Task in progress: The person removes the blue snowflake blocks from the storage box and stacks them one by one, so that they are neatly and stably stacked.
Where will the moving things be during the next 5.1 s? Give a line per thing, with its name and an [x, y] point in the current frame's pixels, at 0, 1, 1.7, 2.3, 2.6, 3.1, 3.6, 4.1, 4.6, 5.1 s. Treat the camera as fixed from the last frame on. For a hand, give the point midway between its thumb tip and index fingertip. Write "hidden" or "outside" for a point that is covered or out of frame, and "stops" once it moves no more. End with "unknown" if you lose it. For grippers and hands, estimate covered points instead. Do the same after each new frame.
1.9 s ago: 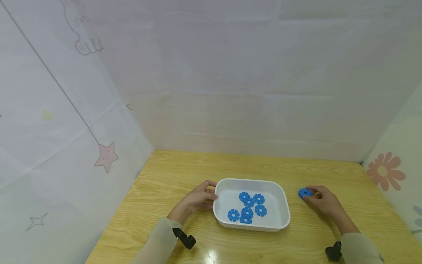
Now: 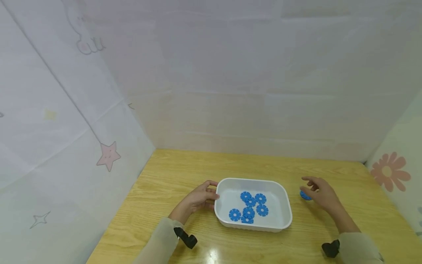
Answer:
right hand: [295, 184] [246, 191] [232, 200] [228, 212] stops

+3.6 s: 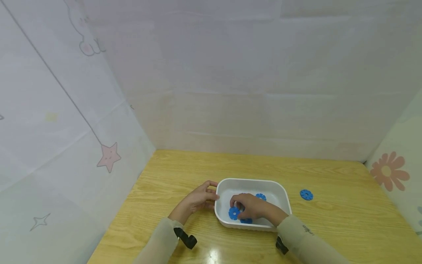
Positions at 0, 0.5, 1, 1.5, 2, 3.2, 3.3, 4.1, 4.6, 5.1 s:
blue snowflake block: [234, 213] [234, 214] [233, 214] [232, 213] [232, 214] [251, 195] [254, 194] [280, 188] [298, 186] [307, 188]
right hand: [228, 213] [228, 215] [227, 214] [226, 214] [225, 214] [246, 196] [249, 195] [275, 189] [292, 187] [301, 188]

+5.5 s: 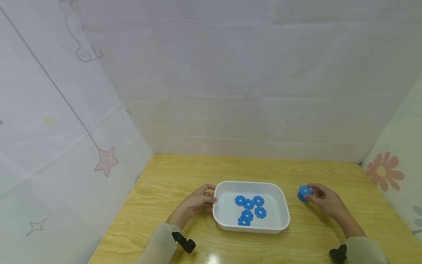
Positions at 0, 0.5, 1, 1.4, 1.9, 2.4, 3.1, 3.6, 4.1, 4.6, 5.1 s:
right hand: [300, 191] [300, 193] [300, 195] [300, 195] [299, 195] [299, 195] [301, 189] [282, 181] [264, 184] [253, 186] [243, 192]

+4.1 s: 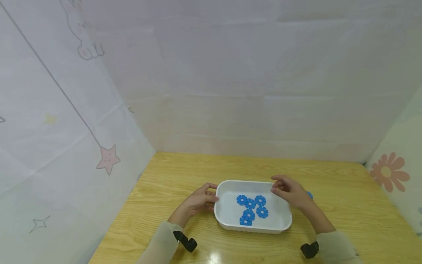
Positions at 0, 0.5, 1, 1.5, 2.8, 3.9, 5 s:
blue snowflake block: [242, 199] [242, 199] [242, 199] [242, 199] [242, 200] [253, 188] [296, 183]
right hand: [266, 184] [255, 186] [245, 191] [238, 196] [236, 200] [248, 189] [290, 183]

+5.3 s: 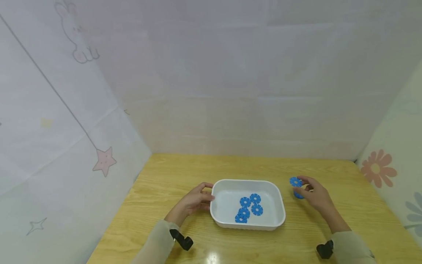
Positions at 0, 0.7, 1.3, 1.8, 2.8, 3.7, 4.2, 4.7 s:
blue snowflake block: [296, 182] [300, 189] stops
right hand: [290, 182] [295, 189] [296, 192] [296, 193] [293, 185] [251, 188] [241, 196] [237, 210]

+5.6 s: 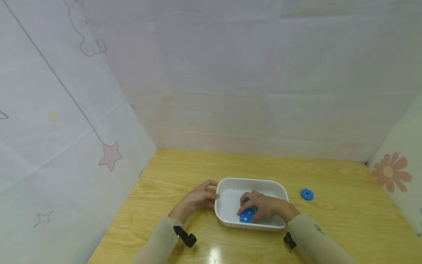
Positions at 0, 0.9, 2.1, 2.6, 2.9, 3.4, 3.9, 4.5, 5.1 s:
blue snowflake block: [245, 218] [244, 217] [244, 202] [252, 195] [263, 190] [277, 188] [294, 187] [306, 187] [309, 191]
right hand: [239, 220] [237, 218] [238, 203] [246, 196] [256, 191] [271, 189] [288, 187] [300, 187] [303, 191]

